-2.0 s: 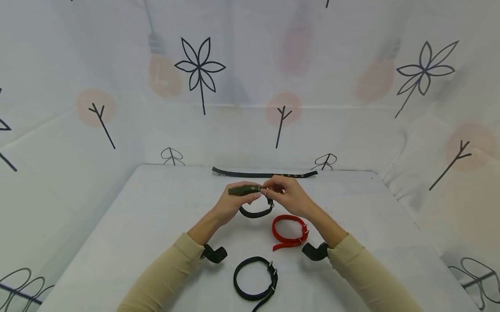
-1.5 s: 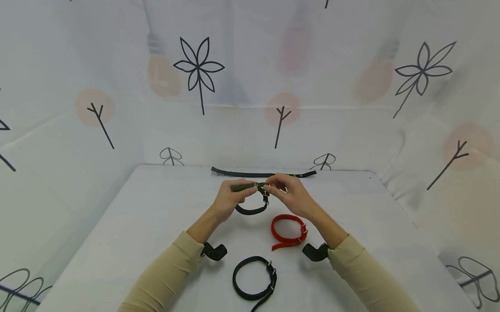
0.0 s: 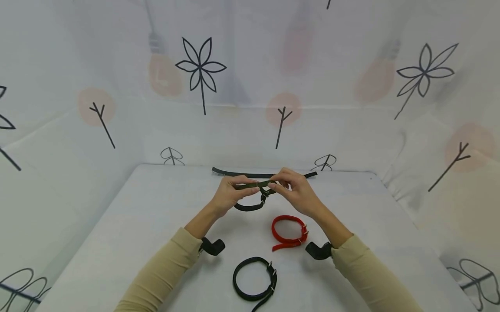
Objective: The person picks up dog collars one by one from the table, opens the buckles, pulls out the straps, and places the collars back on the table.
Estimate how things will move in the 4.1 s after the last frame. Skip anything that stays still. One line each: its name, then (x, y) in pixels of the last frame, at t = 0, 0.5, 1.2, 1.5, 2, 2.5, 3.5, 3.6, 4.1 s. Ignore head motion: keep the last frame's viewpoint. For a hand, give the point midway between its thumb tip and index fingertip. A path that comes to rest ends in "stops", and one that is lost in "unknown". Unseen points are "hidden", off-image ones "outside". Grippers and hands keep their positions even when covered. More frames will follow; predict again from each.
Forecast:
dark green dog collar: (249, 208) (252, 210) (248, 207) (249, 205) (259, 207) (257, 212) (257, 218) (256, 217) (252, 210)
left hand: (265, 188) (268, 191) (262, 186) (260, 182) (264, 185) (274, 194) (273, 201) (271, 198) (265, 190)
right hand: (275, 187) (273, 191) (286, 181) (291, 176) (288, 176) (276, 185) (270, 187) (273, 184) (275, 180)

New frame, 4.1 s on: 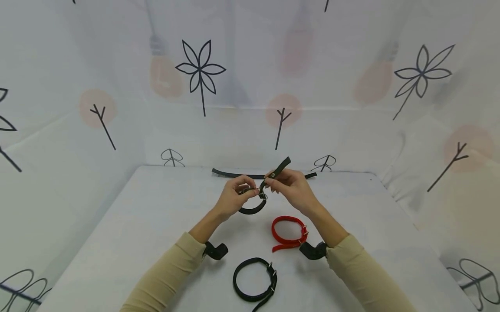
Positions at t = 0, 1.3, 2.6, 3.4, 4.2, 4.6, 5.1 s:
dark green dog collar: (252, 211) (253, 210) (261, 207) (262, 211) (266, 216) (265, 220) (259, 212)
left hand: (264, 191) (263, 185) (260, 180) (259, 181) (268, 189) (263, 186) (243, 178)
right hand: (274, 181) (269, 186) (277, 188) (278, 189) (273, 191) (279, 190) (298, 182)

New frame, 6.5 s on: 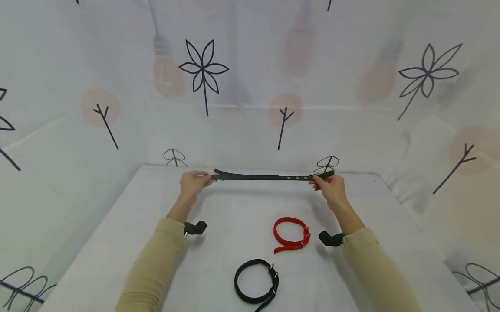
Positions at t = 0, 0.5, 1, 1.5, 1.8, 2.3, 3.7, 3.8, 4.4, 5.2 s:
red dog collar: (291, 234) (291, 234) (291, 234) (291, 234) (291, 234) (291, 234) (291, 233) (291, 235) (283, 215) (282, 204)
left hand: (215, 175) (220, 177) (222, 178) (218, 176) (217, 174) (236, 184) (284, 226) (284, 227) (276, 214) (281, 210)
right hand: (322, 176) (319, 179) (318, 182) (327, 184) (335, 186) (337, 191) (310, 232) (309, 232) (303, 208) (300, 200)

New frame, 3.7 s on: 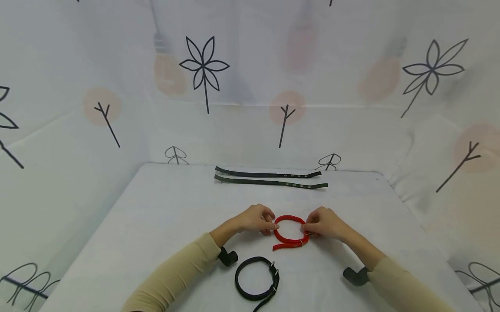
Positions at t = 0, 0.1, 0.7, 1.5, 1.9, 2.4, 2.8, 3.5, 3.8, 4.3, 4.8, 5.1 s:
red dog collar: (291, 231) (291, 233) (283, 213) (282, 202) (278, 195) (272, 191) (275, 185) (270, 185) (271, 188) (272, 191) (266, 196) (264, 196)
left hand: (284, 225) (284, 225) (276, 212) (281, 209) (283, 212) (281, 209) (266, 188) (265, 188) (266, 191) (269, 193) (278, 190) (277, 189)
right hand: (311, 231) (310, 230) (303, 206) (300, 199) (296, 192) (290, 194) (296, 191) (295, 189) (293, 184) (288, 188) (282, 193) (280, 194)

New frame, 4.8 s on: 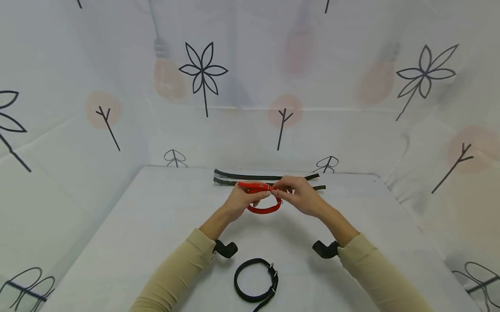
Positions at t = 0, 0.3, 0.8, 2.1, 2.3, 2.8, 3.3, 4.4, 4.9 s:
red dog collar: (264, 198) (262, 198) (256, 195) (253, 196) (254, 196) (252, 195) (256, 191) (259, 199) (257, 198)
left hand: (276, 191) (274, 191) (268, 186) (265, 189) (266, 190) (262, 187) (259, 187) (270, 194) (269, 194)
right hand: (279, 194) (278, 196) (279, 189) (276, 188) (274, 189) (284, 180) (288, 173) (277, 177) (269, 186)

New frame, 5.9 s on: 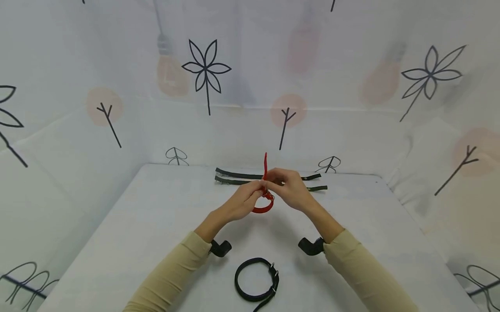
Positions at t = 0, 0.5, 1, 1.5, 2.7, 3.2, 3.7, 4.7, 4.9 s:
left hand: (275, 190) (270, 188) (265, 182) (262, 182) (266, 185) (266, 181) (266, 181) (265, 182) (269, 186)
right hand: (269, 183) (272, 180) (271, 189) (278, 188) stops

